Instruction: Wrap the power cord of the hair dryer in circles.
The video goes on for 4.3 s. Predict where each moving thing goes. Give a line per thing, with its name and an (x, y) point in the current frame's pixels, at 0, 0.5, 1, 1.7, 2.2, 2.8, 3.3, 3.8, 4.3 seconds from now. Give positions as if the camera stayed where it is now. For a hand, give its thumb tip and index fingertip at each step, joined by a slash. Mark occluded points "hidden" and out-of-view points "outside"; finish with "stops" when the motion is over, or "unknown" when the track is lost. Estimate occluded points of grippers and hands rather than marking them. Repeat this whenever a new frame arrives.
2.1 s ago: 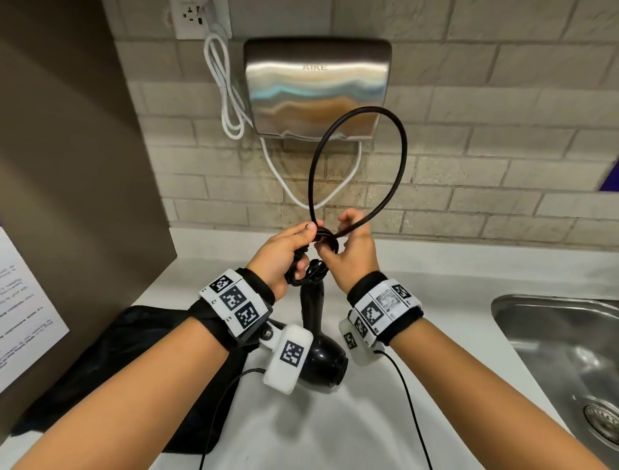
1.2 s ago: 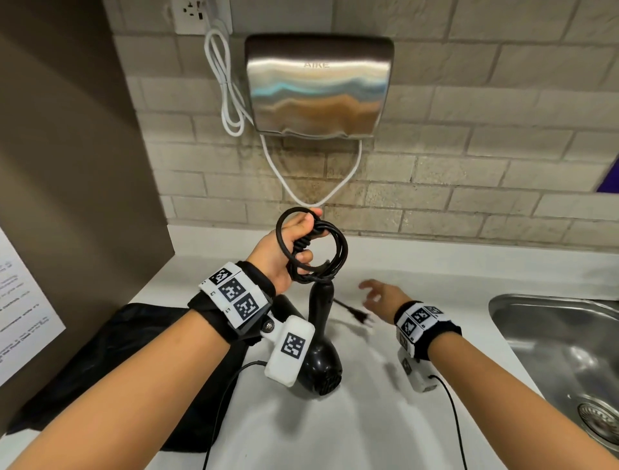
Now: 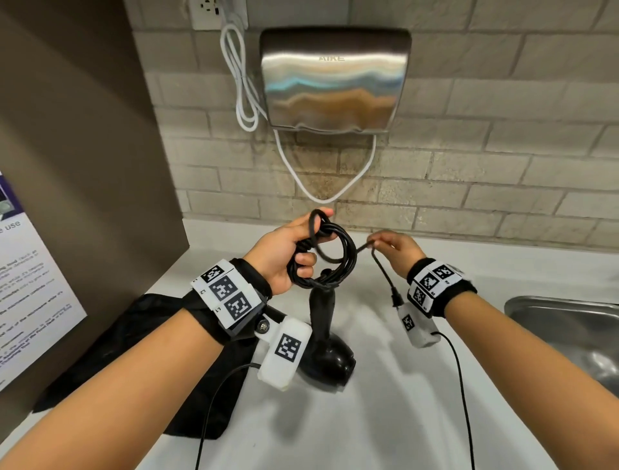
black hair dryer with power cord: (321, 315) (324, 309) (323, 307) (316, 308) (314, 306) (314, 299) (315, 299) (319, 299) (320, 303)
left hand: (317, 220)/(331, 214) (326, 217)/(337, 212) (340, 230)/(340, 209) (331, 233)/(334, 224) (321, 222)/(326, 212) (315, 211)/(319, 195) (313, 206)/(319, 198) (326, 211)/(336, 206) (323, 209)/(333, 204)
right hand: (374, 241)/(364, 243) (347, 271)/(336, 276) (356, 234)/(344, 235) (344, 201)/(341, 203) (357, 201)/(358, 210) (373, 330)/(371, 332) (376, 248)/(370, 246) (327, 235)/(333, 226) (344, 245)/(344, 245)

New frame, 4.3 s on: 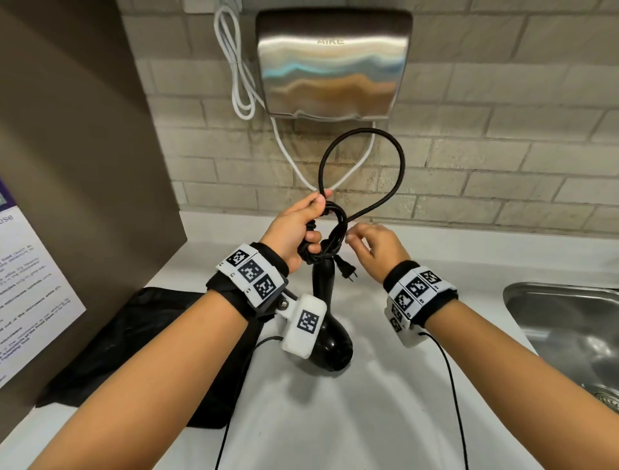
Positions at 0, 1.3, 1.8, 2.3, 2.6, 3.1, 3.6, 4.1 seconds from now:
black hair dryer with power cord: (323, 293) (329, 303) (323, 303) (332, 299) (335, 300) (336, 301) (333, 302) (329, 301)
left hand: (324, 197)/(335, 192) (328, 206)/(347, 210) (328, 213)/(344, 212) (339, 210)/(352, 197) (345, 212)/(354, 190) (339, 209)/(349, 207) (349, 219)/(349, 215) (356, 235)/(358, 218)
right hand: (345, 234)/(345, 234) (346, 234)/(341, 233) (385, 256)/(376, 258) (354, 277)/(339, 264) (346, 272)/(334, 253) (363, 261)/(350, 254) (371, 245)/(364, 247) (365, 228)/(358, 232)

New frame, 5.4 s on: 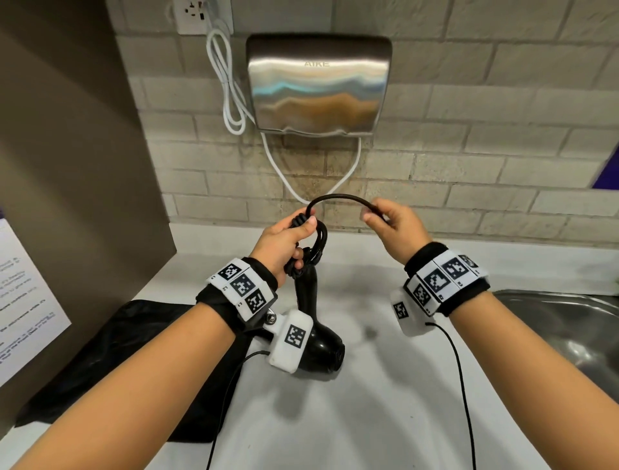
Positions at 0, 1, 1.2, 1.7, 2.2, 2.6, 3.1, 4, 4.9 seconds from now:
left hand: (316, 219)/(319, 209) (304, 210)/(305, 209) (306, 211)/(308, 211) (304, 210)/(311, 213) (309, 215)/(320, 213) (297, 210)/(305, 204) (301, 213)/(308, 205) (309, 211)/(315, 202) (311, 216)/(314, 206)
right hand: (361, 214)/(360, 221) (365, 278)/(367, 277) (353, 245)/(353, 245) (324, 243)/(324, 239) (308, 225)/(321, 207) (301, 239)/(301, 216) (351, 275)/(351, 289) (343, 233)/(336, 231) (324, 238)/(322, 244)

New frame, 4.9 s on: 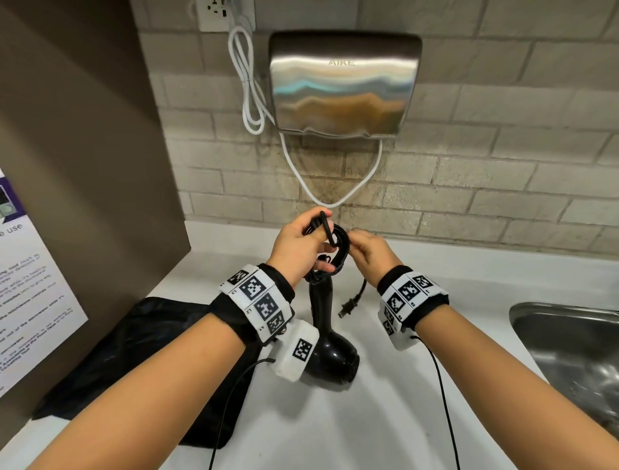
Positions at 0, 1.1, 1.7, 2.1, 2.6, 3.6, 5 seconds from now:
left hand: (331, 222)/(335, 212) (350, 241)/(353, 246) (323, 224)/(329, 230) (322, 222)/(333, 226) (320, 217)/(326, 212) (319, 216)/(333, 215) (320, 221)/(331, 219)
right hand: (343, 244)/(340, 250) (372, 199)/(366, 197) (383, 209)/(378, 210) (390, 278)/(388, 280) (380, 233)/(384, 226) (326, 241)/(340, 228) (389, 252)/(383, 250)

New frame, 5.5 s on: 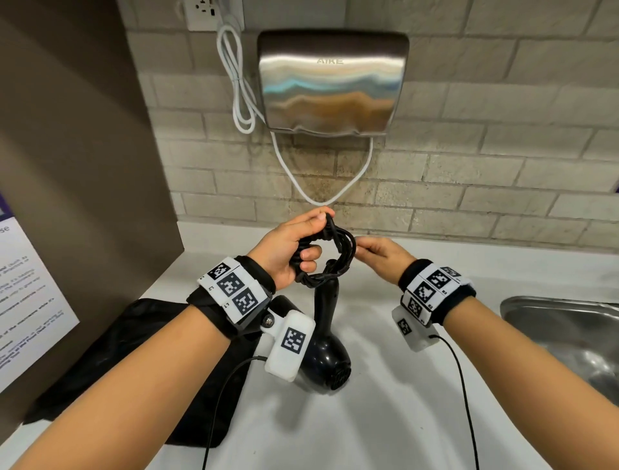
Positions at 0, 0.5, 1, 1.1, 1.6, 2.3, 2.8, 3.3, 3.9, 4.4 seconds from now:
black hair dryer with power cord: (324, 312) (322, 309) (320, 311) (316, 308) (317, 301) (317, 299) (316, 304) (320, 307) (324, 306) (331, 307)
left hand: (323, 218)/(333, 215) (334, 234)/(341, 231) (341, 232)/(349, 229) (334, 222)/(343, 224) (324, 213)/(329, 205) (322, 210)/(327, 203) (332, 220)/(338, 220) (336, 226)/(345, 218) (335, 223)/(346, 208) (335, 216)/(342, 213)
right hand: (350, 250)/(339, 256) (383, 180)/(379, 183) (384, 165)/(377, 170) (387, 177)/(381, 182) (378, 259)/(375, 261) (339, 239)/(340, 236) (328, 238)/(341, 236) (328, 233)/(321, 216) (354, 236)/(343, 227) (360, 250)/(366, 254)

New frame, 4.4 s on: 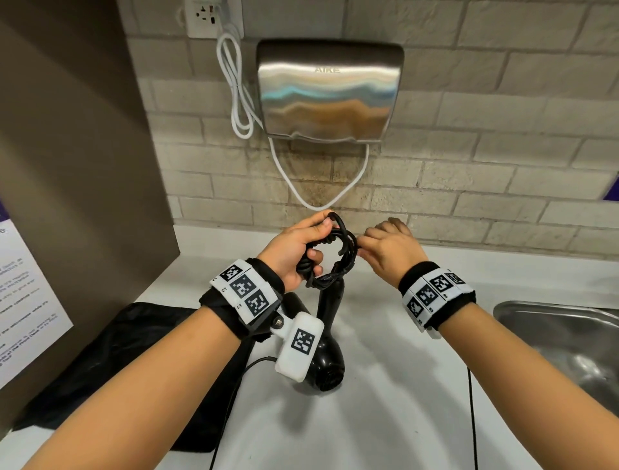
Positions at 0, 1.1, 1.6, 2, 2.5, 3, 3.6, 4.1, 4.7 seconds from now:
black hair dryer with power cord: (327, 310) (330, 312) (321, 309) (320, 309) (318, 308) (320, 309) (327, 318) (324, 313) (314, 307)
left hand: (331, 221)/(338, 218) (349, 235)/(349, 232) (343, 234)/(346, 222) (341, 235)/(346, 230) (320, 226)/(324, 224) (327, 226)/(338, 228) (334, 232)/(350, 235) (340, 236)/(344, 237) (351, 242)/(344, 228)
right hand: (356, 254)/(362, 258) (404, 197)/(404, 195) (368, 207)/(371, 209) (366, 203)/(370, 204) (358, 262)/(356, 269) (328, 261)/(341, 255) (333, 256)/(314, 218) (348, 250)/(344, 244) (355, 225)/(365, 223)

